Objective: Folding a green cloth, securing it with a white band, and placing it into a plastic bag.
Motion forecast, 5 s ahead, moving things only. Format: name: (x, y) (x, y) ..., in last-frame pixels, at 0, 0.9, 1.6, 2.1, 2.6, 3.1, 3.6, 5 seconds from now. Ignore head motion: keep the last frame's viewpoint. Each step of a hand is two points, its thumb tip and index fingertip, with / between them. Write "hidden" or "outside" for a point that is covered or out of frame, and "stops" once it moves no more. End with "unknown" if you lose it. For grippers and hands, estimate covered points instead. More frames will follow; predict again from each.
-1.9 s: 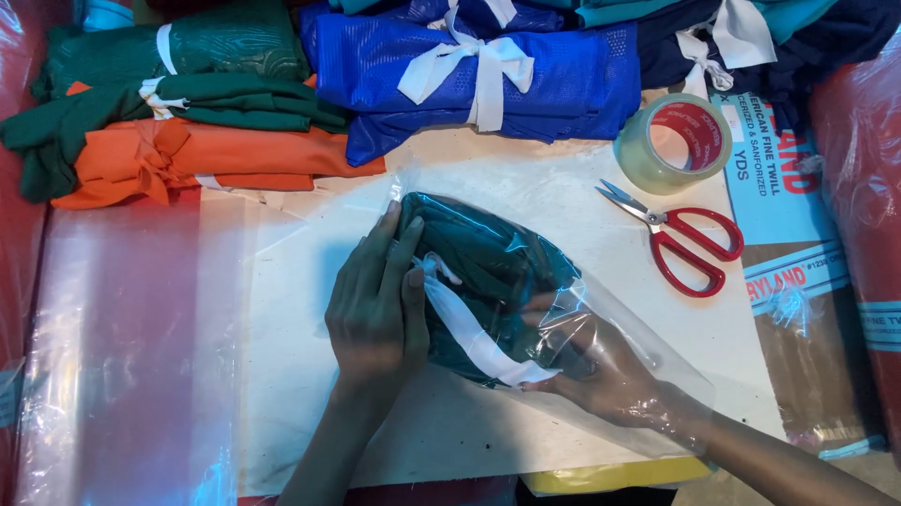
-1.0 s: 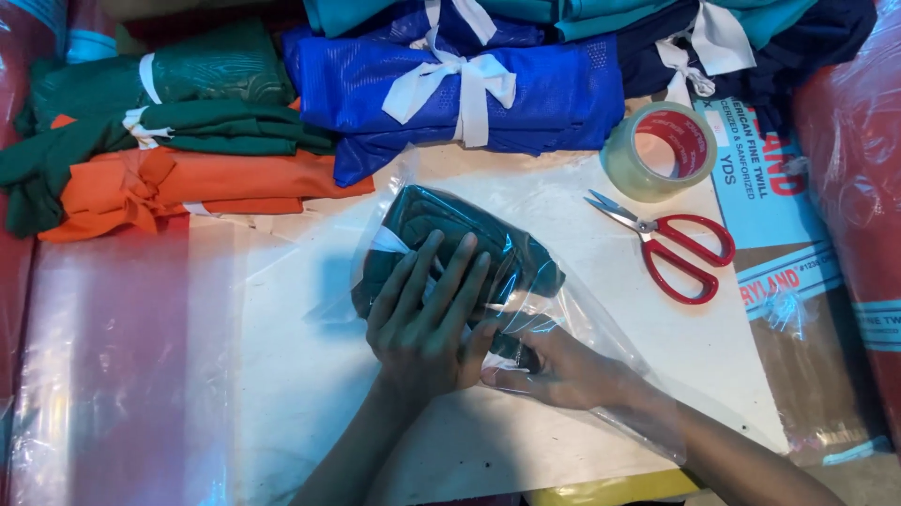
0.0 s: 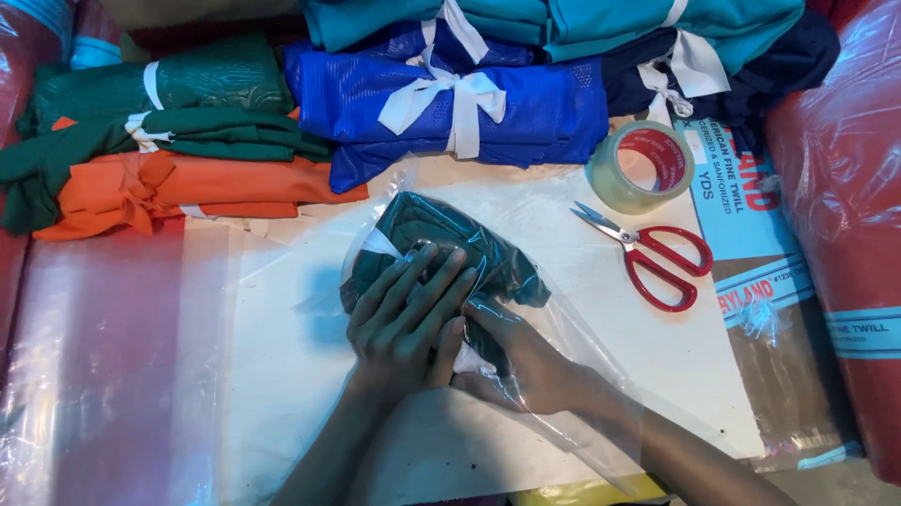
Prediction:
dark green cloth bundle with white band: (450, 271) (451, 266) (450, 263) (441, 265) (429, 256) (425, 259) (420, 256) (481, 304)
clear plastic bag: (481, 306) (486, 303) (480, 301) (475, 300) (466, 298) (461, 303) (458, 297) (470, 254)
left hand: (457, 318)/(473, 274) (456, 304)/(467, 261) (431, 308)/(451, 256) (433, 352)/(454, 277) (476, 340)/(486, 281) (457, 346)/(475, 280) (477, 341)/(484, 283) (403, 214)/(449, 229)
right hand: (446, 383)/(439, 320) (454, 356)/(455, 285) (450, 362)/(452, 325) (466, 333)/(457, 284) (458, 341)/(446, 283) (461, 363)/(445, 309) (463, 342)/(452, 341) (515, 229)/(499, 212)

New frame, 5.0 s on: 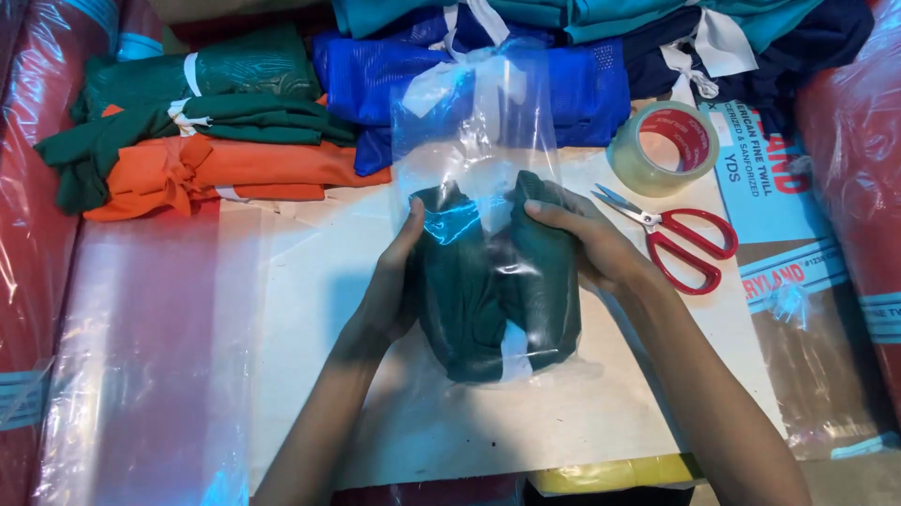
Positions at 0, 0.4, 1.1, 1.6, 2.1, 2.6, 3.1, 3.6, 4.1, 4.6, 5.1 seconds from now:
dark green cloth bundle with white band: (497, 281) (485, 285) (486, 295) (483, 308) (480, 306) (474, 284) (484, 253) (477, 250) (480, 247) (479, 241) (492, 229)
clear plastic bag: (487, 232) (488, 242) (483, 254) (486, 294) (480, 299) (471, 277) (484, 246) (477, 245) (480, 241) (479, 237) (490, 227)
left hand: (424, 189)/(466, 209) (438, 179)/(472, 193) (433, 222)/(443, 177) (417, 222)/(440, 211) (394, 235)/(408, 250) (379, 207)/(388, 190) (438, 233)/(442, 186) (362, 195)/(411, 197) (372, 200)/(403, 188) (444, 248)/(442, 192) (433, 212)/(347, 146)
right hand: (531, 207)/(516, 194) (539, 172)/(507, 204) (533, 199)/(522, 170) (539, 210)/(538, 213) (592, 193)/(561, 214) (538, 257)/(538, 194) (547, 232)/(568, 154) (541, 239)/(564, 141) (542, 240)/(545, 150) (532, 237)/(531, 178) (543, 234)/(544, 175)

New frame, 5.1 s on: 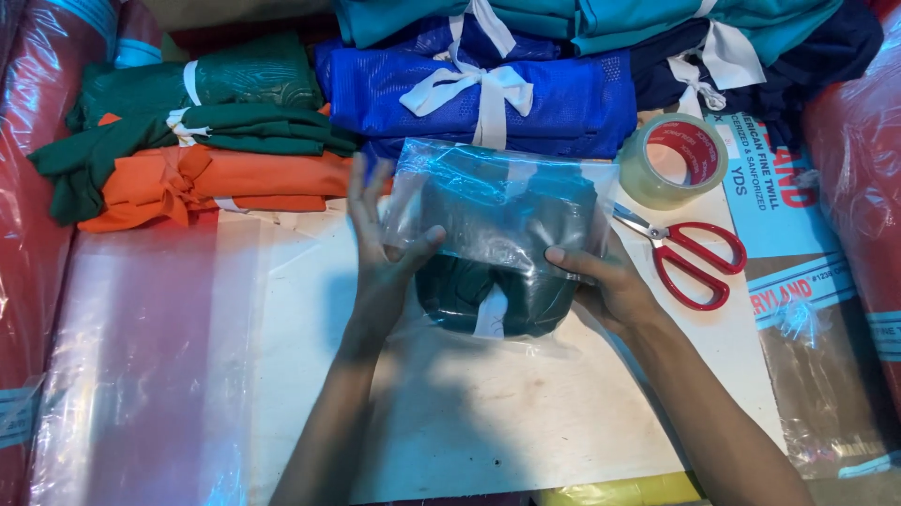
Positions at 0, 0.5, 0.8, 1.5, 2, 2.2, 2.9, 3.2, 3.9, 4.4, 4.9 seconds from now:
dark green cloth bundle with white band: (503, 246) (518, 226) (454, 203) (502, 245) (503, 246) (503, 244) (506, 267) (506, 265) (501, 258) (511, 265) (507, 271)
clear plastic bag: (500, 243) (518, 223) (444, 199) (502, 248) (503, 249) (503, 247) (506, 270) (506, 269) (501, 262) (511, 269) (507, 271)
left hand: (443, 229)/(355, 158) (521, 308)/(552, 239) (446, 346)/(396, 257) (408, 304)/(414, 318) (517, 248)/(495, 196) (511, 250)/(457, 182) (440, 243)/(412, 241) (433, 210)/(418, 220) (421, 179)/(388, 170) (423, 188)/(415, 189) (379, 209)/(386, 190)
right hand: (555, 253)/(555, 189) (609, 229)/(576, 185) (630, 217)/(579, 176) (566, 227)/(572, 195) (527, 264)/(546, 180) (526, 260)/(546, 179) (571, 218)/(581, 197) (561, 193)/(554, 206) (556, 177)/(567, 183) (543, 186)/(574, 160) (566, 242)/(570, 199)

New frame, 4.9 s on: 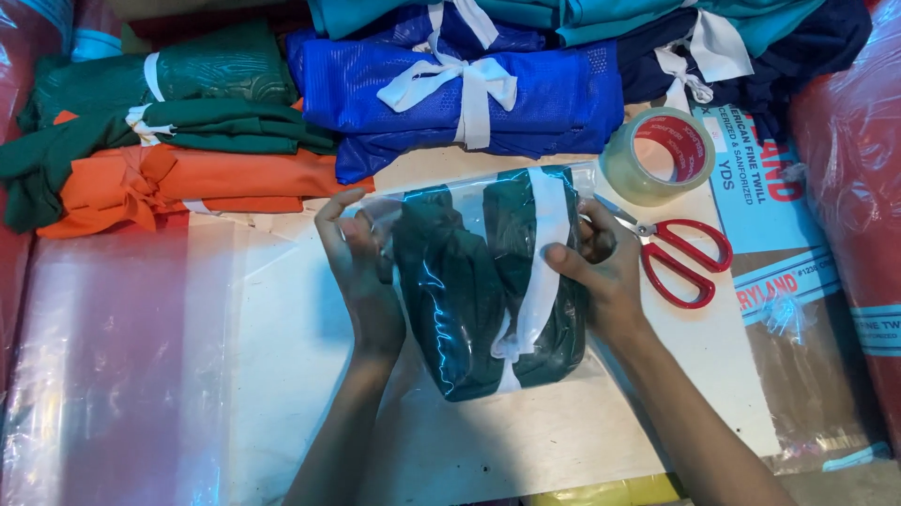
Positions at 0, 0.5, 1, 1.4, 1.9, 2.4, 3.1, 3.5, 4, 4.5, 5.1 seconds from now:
left hand: (351, 222)/(362, 198) (470, 295)/(402, 231) (423, 231)/(378, 237) (408, 192)/(373, 186) (391, 200)/(356, 179) (473, 289)/(441, 232) (449, 393)/(420, 366) (451, 402)/(420, 379) (443, 402)/(425, 390) (389, 403)/(375, 384) (443, 299)/(394, 270)
right hand: (549, 250)/(553, 203) (566, 216)/(571, 217) (554, 199)/(577, 194) (534, 190)/(560, 179) (552, 186)/(574, 172) (495, 289)/(516, 213) (561, 376)/(589, 324) (569, 369)/(589, 357) (566, 374)/(587, 356) (598, 390)/(598, 330) (571, 302)/(576, 274)

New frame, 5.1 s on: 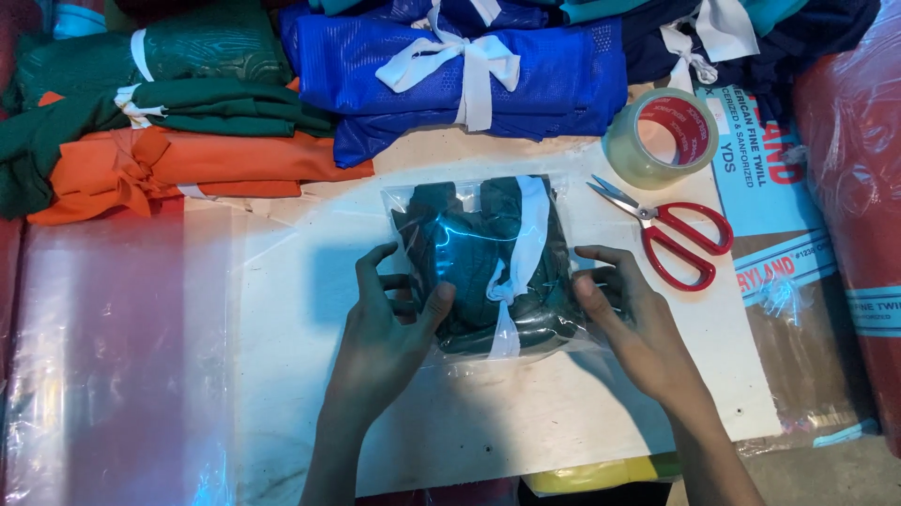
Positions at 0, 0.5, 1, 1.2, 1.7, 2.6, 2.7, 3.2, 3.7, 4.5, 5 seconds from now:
dark green cloth bundle with white band: (489, 267) (491, 268) (492, 263) (490, 265) (492, 260) (485, 258) (489, 257) (486, 257) (489, 262) (473, 248) (495, 197)
clear plastic bag: (489, 270) (491, 270) (492, 267) (490, 267) (492, 264) (485, 260) (489, 260) (486, 260) (489, 264) (473, 248) (495, 197)
left hand: (449, 277)/(396, 248) (417, 221)/(407, 260) (403, 182)/(400, 227) (398, 176)/(397, 222) (411, 172)/(393, 222) (357, 168)/(361, 196) (354, 159)/(362, 178) (407, 185)/(412, 155) (426, 173)/(411, 189) (371, 157)/(352, 167) (472, 186)/(404, 137)
right hand: (576, 280)/(580, 251) (568, 206)/(566, 254) (564, 174)/(566, 231) (545, 166)/(557, 217) (549, 154)/(553, 185) (569, 151)/(571, 166) (564, 160)/(566, 152) (542, 185)/(528, 157) (543, 174)/(566, 148) (521, 261)/(527, 184) (545, 194)/(554, 158)

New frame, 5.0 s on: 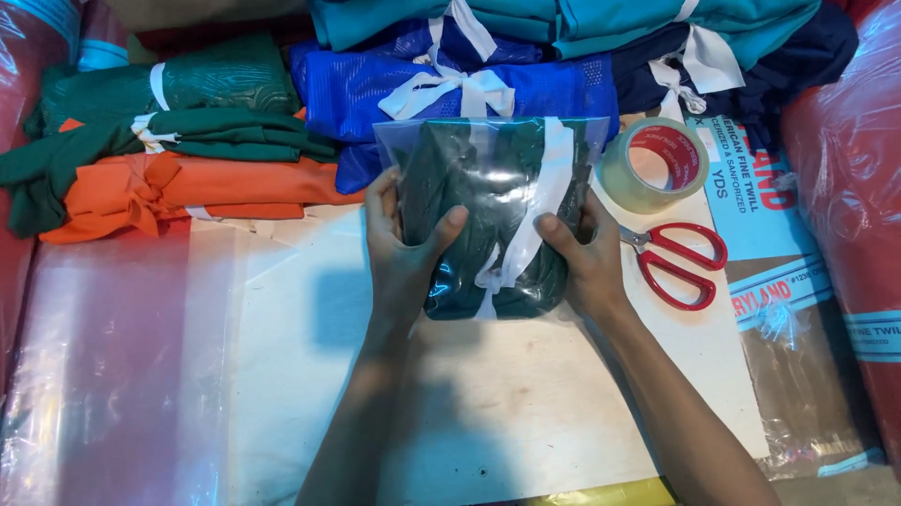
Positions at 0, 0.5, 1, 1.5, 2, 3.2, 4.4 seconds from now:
dark green cloth bundle with white band: (493, 222) (489, 226) (493, 228) (523, 213) (506, 251) (473, 255) (489, 298)
clear plastic bag: (493, 222) (486, 226) (490, 228) (523, 213) (514, 248) (473, 245) (492, 289)
left hand: (468, 211)/(405, 165) (396, 204)/(403, 199) (428, 207)/(398, 171) (478, 235)/(408, 154) (438, 253)/(479, 194) (387, 226)/(402, 175) (422, 197)/(424, 210)
right hand: (539, 219)/(549, 185) (533, 260)/(541, 213) (524, 261)/(548, 189) (523, 244)/(589, 183) (555, 333)/(543, 237) (561, 159)/(559, 142) (545, 188)/(546, 191)

